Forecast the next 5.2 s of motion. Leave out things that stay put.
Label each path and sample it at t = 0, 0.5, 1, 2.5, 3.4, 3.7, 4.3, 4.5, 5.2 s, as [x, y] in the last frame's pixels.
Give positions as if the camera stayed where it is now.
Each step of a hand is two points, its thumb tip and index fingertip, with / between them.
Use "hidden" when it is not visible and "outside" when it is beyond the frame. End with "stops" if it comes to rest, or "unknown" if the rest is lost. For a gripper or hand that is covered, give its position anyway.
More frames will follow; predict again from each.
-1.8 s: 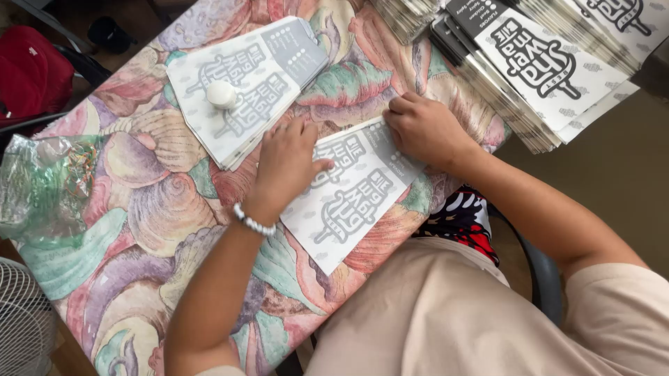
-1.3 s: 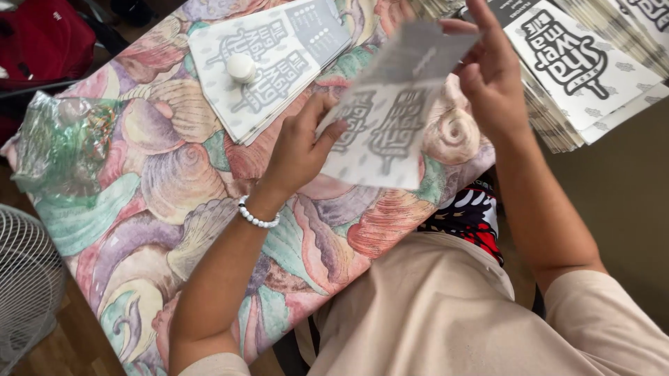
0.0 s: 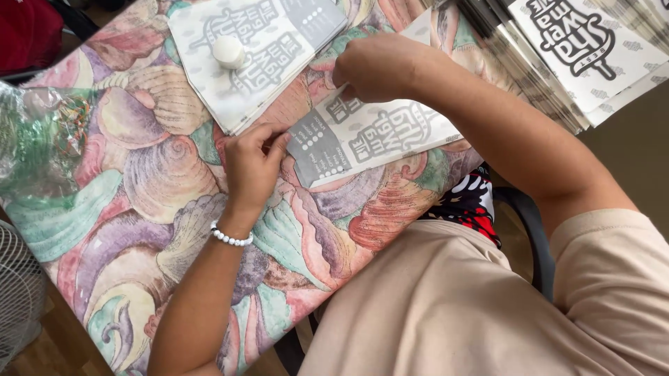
left hand: [290, 135]/[289, 125] [289, 138]/[291, 128] [316, 181]/[320, 175] [315, 178]/[324, 166] [313, 180]/[325, 175] [318, 183]/[328, 172] [323, 185]/[355, 160] [331, 187]/[360, 157] [333, 172]/[337, 171]
right hand: [350, 93]/[366, 93] [355, 191]/[349, 177] [358, 190]/[355, 180] [402, 157]/[402, 153] [413, 146]/[407, 143] [333, 148]/[336, 141] [454, 89]/[462, 94] [399, 161]/[392, 148] [443, 141]/[439, 136]

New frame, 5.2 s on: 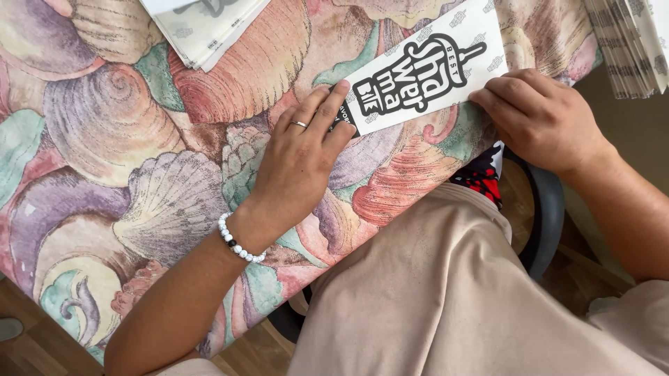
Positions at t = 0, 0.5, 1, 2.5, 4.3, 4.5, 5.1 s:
printed shawarma paper wrapper: [413, 79] [418, 78] [422, 72] [418, 80] hidden outside outside
printed shawarma paper wrapper: [183, 5] [183, 5] [183, 5] [183, 5] [183, 5] [183, 5] outside
left hand: [341, 136]/[344, 133] [343, 128]/[373, 123] [349, 125]/[370, 114] [345, 133]/[392, 101] [222, 30]/[196, 11] [225, 47]/[203, 17] [201, 26]/[148, 15]
right hand: [481, 99]/[476, 91] [482, 103]/[466, 95] [485, 104]/[471, 95] [478, 105]/[461, 97] unknown

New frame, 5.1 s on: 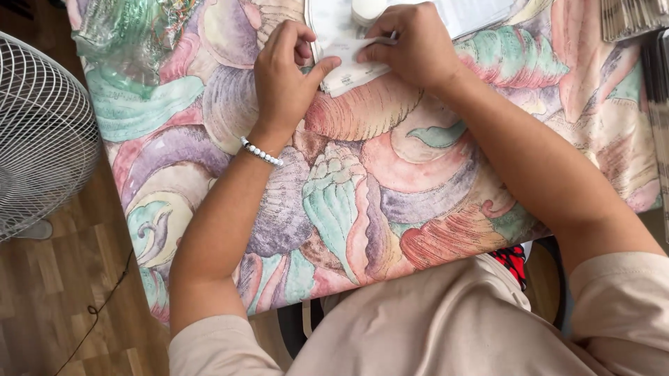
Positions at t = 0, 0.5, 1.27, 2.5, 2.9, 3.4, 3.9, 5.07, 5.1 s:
printed shawarma paper wrapper: [392, 21] [398, 16] [394, 27] [409, 72] [405, 88] [404, 75] [430, 66] [420, 56] [421, 58]
left hand: [341, 64]/[314, 46] [336, 76]/[334, 81] [343, 63]/[333, 22] [334, 107]/[326, 119] [333, 102]/[298, 59] [327, 95]/[329, 83] [357, 86]/[347, 77] [346, 98]/[342, 83] [344, 97]/[343, 86]
right hand: [355, 58]/[368, 44] [368, 34]/[359, 22] [363, 44]/[361, 32] unknown

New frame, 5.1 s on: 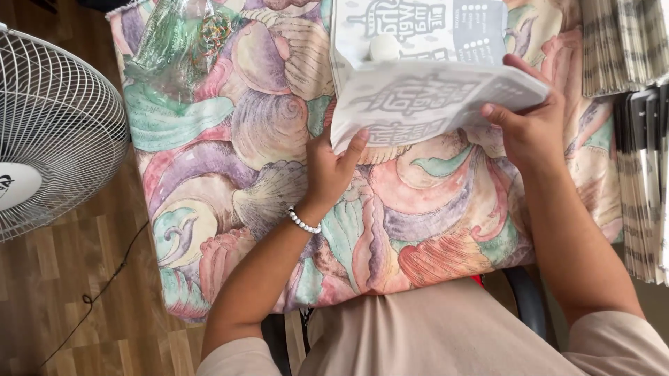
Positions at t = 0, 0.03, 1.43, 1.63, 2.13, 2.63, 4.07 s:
printed shawarma paper wrapper: [429, 102] [430, 104] [415, 119] [412, 124] [421, 214] [412, 209] [408, 202]
left hand: [364, 134]/[360, 119] [362, 133]/[361, 122] [362, 139]/[361, 128] [364, 146]/[364, 139] [347, 188]/[325, 152] [352, 158]/[358, 151] [368, 179]/[372, 164]
right hand: [484, 114]/[504, 61] [481, 113]/[501, 62] [452, 92]/[472, 65] [440, 73]/[443, 76] [402, 156]/[401, 157] [397, 152]/[393, 152] [421, 146]/[426, 139]

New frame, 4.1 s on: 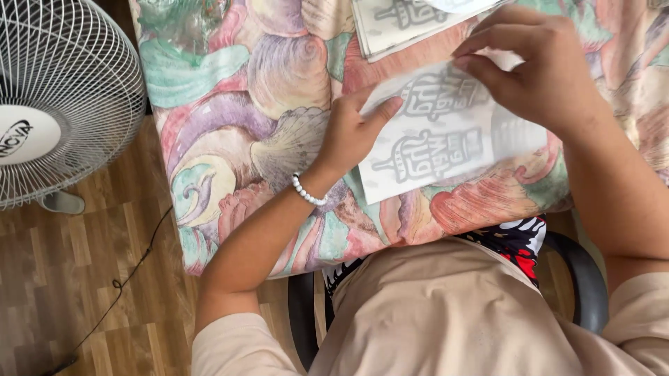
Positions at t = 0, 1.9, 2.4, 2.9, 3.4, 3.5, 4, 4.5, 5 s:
printed shawarma paper wrapper: [444, 127] [443, 97] [438, 159] [437, 161] [440, 159] stops
left hand: [398, 101]/[401, 90] [384, 113]/[391, 105] [369, 160]/[356, 138] [366, 103]/[371, 98] [350, 98]/[364, 101] [359, 98]/[366, 99] [368, 101]/[369, 104] [370, 99]/[361, 111] [350, 92]/[358, 92]
right hand: [458, 57]/[464, 49] [477, 19]/[483, 23] [426, 96]/[424, 96] [420, 95]/[417, 98] [443, 94]/[431, 99] [451, 97]/[427, 99] [449, 104]/[411, 100] [439, 102]/[391, 101] [430, 102]/[385, 100]

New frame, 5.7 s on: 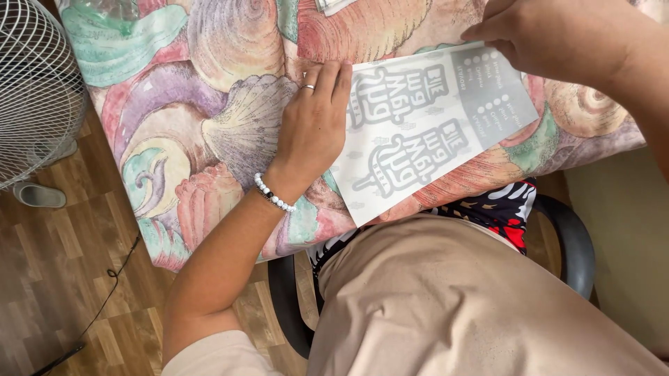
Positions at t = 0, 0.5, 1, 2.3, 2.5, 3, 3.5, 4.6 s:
printed shawarma paper wrapper: [418, 123] [418, 124] [422, 125] [416, 123] [418, 124] [417, 124] [413, 122] [474, 23]
left hand: [334, 97]/[346, 62] [338, 95]/[370, 61] [356, 99]/[385, 55] [348, 87]/[386, 50] [354, 89]/[389, 55] [362, 90]/[396, 53] [371, 89]/[393, 53] [394, 30]/[393, 26]
right hand: [500, 32]/[468, 39] [501, 45]/[441, 52] [507, 39]/[466, 43] [509, 42]/[451, 46] [503, 48]/[450, 51] [524, 52]/[483, 44] [439, 66]/[417, 53] outside

